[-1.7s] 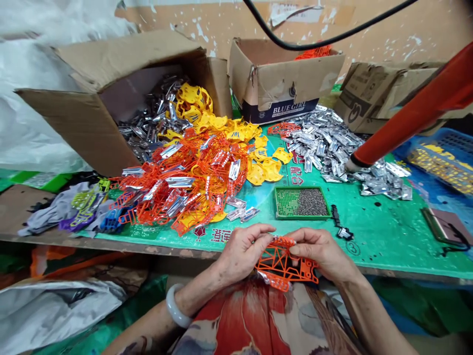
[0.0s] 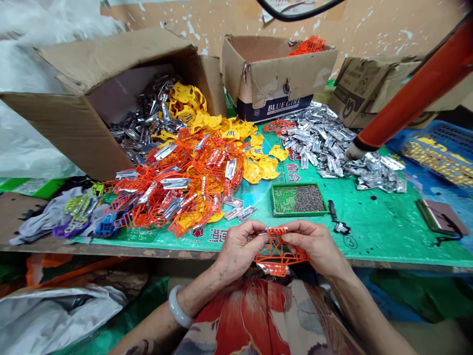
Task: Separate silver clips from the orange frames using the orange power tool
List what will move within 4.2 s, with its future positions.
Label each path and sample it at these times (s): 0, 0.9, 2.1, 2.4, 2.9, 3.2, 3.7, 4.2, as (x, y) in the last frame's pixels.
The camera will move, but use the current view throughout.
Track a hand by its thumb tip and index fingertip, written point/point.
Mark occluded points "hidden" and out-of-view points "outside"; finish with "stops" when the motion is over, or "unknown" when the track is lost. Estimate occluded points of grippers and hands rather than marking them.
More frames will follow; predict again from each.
orange plastic lattice frame with silver clips: (278, 252) (274, 248) (277, 247) (280, 250) (279, 254) (281, 259) (276, 263) (281, 267)
left hand: (268, 236)/(269, 235) (266, 232)/(264, 231) (267, 233)/(270, 225) (272, 234)/(277, 231) (268, 237)/(270, 239) (269, 242)/(271, 243) (270, 245)/(267, 249) (275, 249)/(270, 252)
right hand: (283, 236)/(281, 232) (279, 230)/(277, 229) (283, 229)/(280, 229) (284, 232)/(282, 232) (282, 238)/(281, 236) (285, 241)/(283, 241) (285, 247)/(283, 246) (289, 249)/(286, 245)

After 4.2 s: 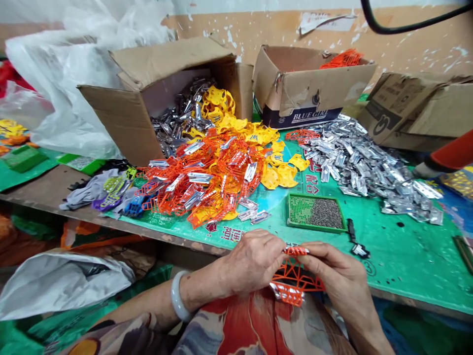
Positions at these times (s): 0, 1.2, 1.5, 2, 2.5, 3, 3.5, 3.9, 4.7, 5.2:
orange plastic lattice frame with silver clips: (293, 275) (298, 277) (296, 279) (297, 281) (296, 284) (287, 277) (287, 271) (288, 265) (289, 265) (285, 256)
left hand: (289, 256)/(282, 258) (294, 258)/(294, 259) (292, 260)/(290, 262) (286, 258)/(293, 262) (278, 263)/(288, 264) (275, 251)/(290, 245) (288, 249)/(290, 244) (285, 244)/(281, 242) (281, 242)/(280, 239) (279, 245)/(278, 239)
right hand: (302, 259)/(299, 253) (307, 262)/(306, 254) (306, 265)/(303, 245) (296, 260)/(293, 263) (292, 264)/(291, 270) (285, 252)/(284, 258) (283, 249)/(286, 255) (303, 259)/(299, 236) (299, 250)/(290, 248) (295, 247)/(290, 246)

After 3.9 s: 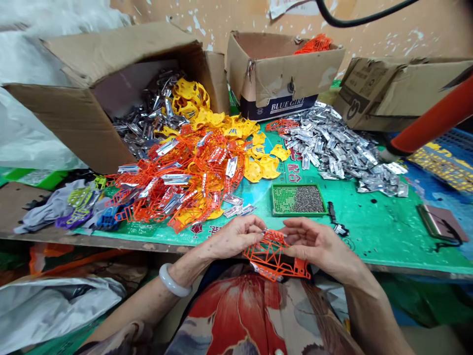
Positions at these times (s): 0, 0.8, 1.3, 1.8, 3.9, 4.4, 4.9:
orange plastic lattice frame with silver clips: (273, 256) (274, 256) (270, 248) (273, 248) (243, 218) (239, 217) (247, 223)
left hand: (269, 237)/(266, 234) (265, 235)/(265, 232) (264, 238)/(263, 232) (265, 237)/(264, 229) (239, 227)/(242, 213) (240, 226)/(243, 213) (247, 225)/(250, 219)
right hand: (286, 249)/(283, 227) (282, 240)/(275, 239) (279, 238)/(275, 237) (279, 233)/(275, 233) unknown

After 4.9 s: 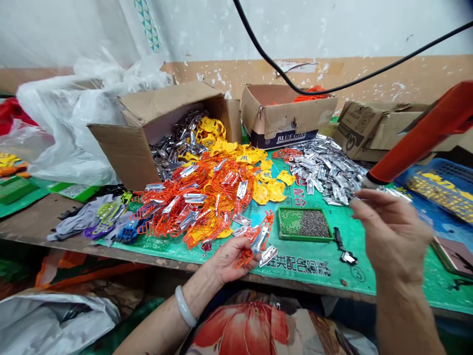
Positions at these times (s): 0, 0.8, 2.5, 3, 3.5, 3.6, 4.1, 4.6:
orange plastic lattice frame with silver clips: (256, 243) (271, 238) (271, 235) (282, 237) (282, 237) (284, 237) (281, 240) (282, 241)
orange corded power screwdriver: (425, 133) (425, 133) (415, 145) (377, 165) (399, 168) (393, 169) (369, 171) (363, 173)
left hand: (257, 244)/(259, 239) (275, 245)/(282, 244) (272, 234)/(273, 240) (280, 243)/(284, 251) (287, 238)/(288, 250) (288, 239)/(290, 248) stops
right hand: (344, 206)/(353, 193) (278, 238)/(279, 212) outside/(404, 123) (434, 158)/(394, 139) (339, 193)/(347, 174) (337, 193)/(346, 175) (316, 198)/(325, 187) (317, 202)/(332, 179)

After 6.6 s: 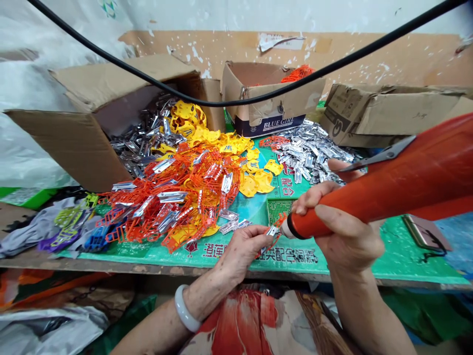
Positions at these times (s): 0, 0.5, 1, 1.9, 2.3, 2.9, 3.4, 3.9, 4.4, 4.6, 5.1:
orange plastic lattice frame with silver clips: (273, 233) (266, 239) (280, 238) (275, 245) (274, 246) (273, 246) (274, 245) stops
orange corded power screwdriver: (392, 183) (355, 177) (371, 180) (410, 189) (409, 195) (404, 197) (401, 198) (402, 202) (397, 200) (393, 200) (397, 209)
left hand: (275, 240)/(278, 241) (277, 233)/(277, 234) (283, 245)/(284, 245) (282, 247)/(284, 247) (280, 248)/(279, 250) (278, 248)/(279, 250) (279, 251)/(281, 253) (282, 249)/(284, 250) stops
right hand: (316, 206)/(333, 175) (312, 187)/(311, 191) unknown

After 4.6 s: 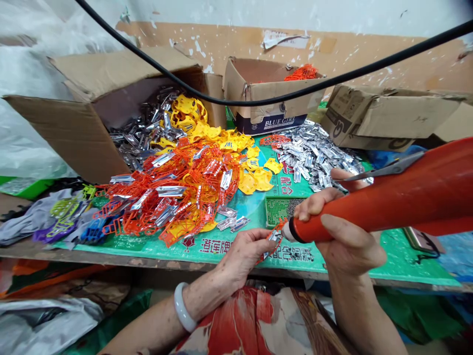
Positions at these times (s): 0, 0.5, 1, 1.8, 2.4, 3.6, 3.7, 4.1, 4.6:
orange corded power screwdriver: (395, 197) (399, 206) (400, 205) (403, 206) (400, 220) (408, 236) (408, 236) (401, 231) (404, 233)
right hand: (324, 215)/(340, 181) (329, 225)/(343, 185) (333, 222)/(351, 184) (340, 223)/(349, 174) (348, 237)/(362, 184) (330, 254)/(344, 220) (331, 253)/(346, 214) (334, 249)/(347, 189) (344, 249)/(355, 201)

